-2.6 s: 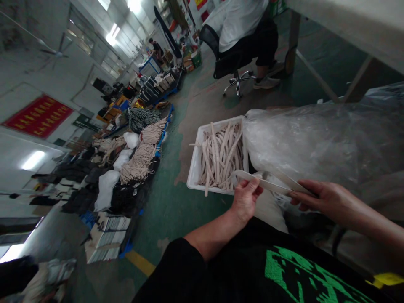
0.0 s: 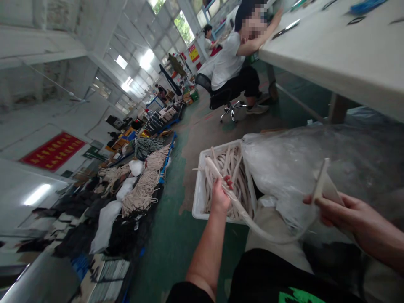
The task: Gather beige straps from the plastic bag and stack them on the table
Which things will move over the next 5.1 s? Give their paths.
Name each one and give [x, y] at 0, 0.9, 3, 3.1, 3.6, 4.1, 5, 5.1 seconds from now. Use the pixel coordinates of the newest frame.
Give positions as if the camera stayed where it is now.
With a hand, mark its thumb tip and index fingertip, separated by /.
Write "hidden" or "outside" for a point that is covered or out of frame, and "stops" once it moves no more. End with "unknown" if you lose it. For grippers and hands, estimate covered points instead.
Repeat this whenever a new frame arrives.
beige strap: [259, 231] [275, 192] [284, 192] [283, 194] [290, 201] [297, 213] [303, 220] [301, 218]
beige strap: [331, 190] [303, 194] [312, 188] [309, 188] [314, 191] [316, 191] [352, 186] [356, 184]
left hand: [220, 177]/[222, 177] [259, 176]/[266, 177] [293, 195]/[287, 182] [280, 187]/[274, 175] [275, 183]/[275, 185] unknown
right hand: [310, 196]/[302, 201] [285, 203]/[283, 206] [292, 210]/[299, 220] [291, 210]/[297, 219] [295, 207]/[299, 217] [294, 201]/[294, 208] [324, 194]/[336, 212] [329, 190]/[341, 206]

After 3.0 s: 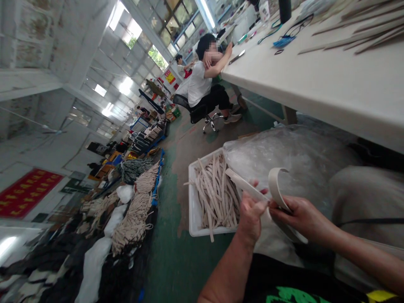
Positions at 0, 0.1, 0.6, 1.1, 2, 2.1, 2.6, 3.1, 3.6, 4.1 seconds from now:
beige strap: [256, 193] [255, 195] [262, 200] [270, 210] [276, 215] [274, 214] [214, 227] [191, 175] hidden hidden
beige strap: [275, 185] [273, 185] [277, 187] [279, 187] [297, 178] [299, 176] [311, 169] [303, 169] [300, 170] [299, 171]
left hand: [260, 195]/[257, 183] [250, 190]/[247, 179] [246, 187]/[249, 188] unknown
right hand: [264, 208]/[274, 215] [263, 209]/[272, 215] [265, 205]/[273, 213] [264, 200]/[268, 205] [279, 189]/[296, 202] [282, 185]/[298, 196] [285, 174]/[291, 180] [280, 174]/[286, 180] [282, 176]/[284, 181] [283, 178]/[283, 182]

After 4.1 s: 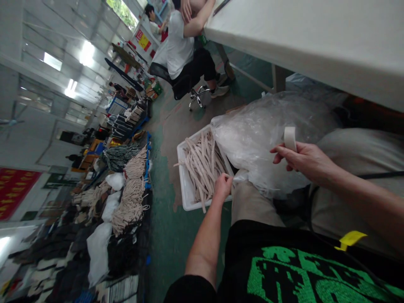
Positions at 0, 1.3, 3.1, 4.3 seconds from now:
beige strap: [290, 139] [265, 157] [272, 146] [272, 150]
clear plastic sleeve: [237, 178] [245, 158] [267, 175] [261, 175]
left hand: [233, 177]/[232, 178] [247, 160]/[236, 142] [285, 197]/[284, 198] [277, 192]/[267, 193]
right hand: [273, 148]/[272, 152] [257, 175]/[251, 172] [263, 155]/[259, 162] [260, 156]/[260, 164]

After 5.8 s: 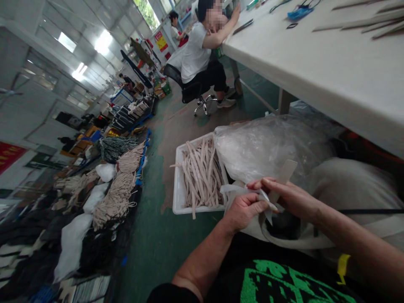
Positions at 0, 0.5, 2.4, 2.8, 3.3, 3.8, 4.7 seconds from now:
beige strap: [282, 180] [278, 179] [268, 177] [258, 191] [253, 193] [252, 194] [238, 193]
clear plastic sleeve: [243, 191] [260, 194] [256, 191] [240, 191] [235, 181] [234, 184] [212, 190]
left hand: [269, 203]/[276, 210] [265, 204]/[266, 205] [261, 210]/[254, 211] [231, 173]/[233, 178] [240, 181]/[244, 182] [236, 182]/[241, 184] [215, 186]/[220, 187]
right hand: [259, 183]/[249, 190] [259, 183]/[259, 201] [249, 185]/[263, 199] [248, 196]/[255, 214] [244, 199]/[251, 217] [243, 203]/[252, 222] [246, 200]/[254, 207]

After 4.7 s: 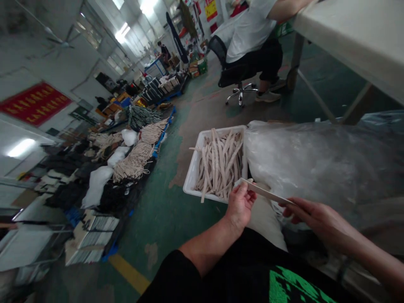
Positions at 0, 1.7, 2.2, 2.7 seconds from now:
beige strap: [270, 195] [268, 205] [267, 200] [270, 204]
clear plastic sleeve: [241, 183] [227, 196] [224, 192] [237, 187]
left hand: [247, 181]/[248, 183] [255, 197]/[263, 198] [261, 198]/[271, 203] [254, 193]/[257, 193]
right hand: [279, 205]/[282, 215] [273, 214]/[289, 230] [276, 213]/[289, 226] [280, 215]/[291, 230]

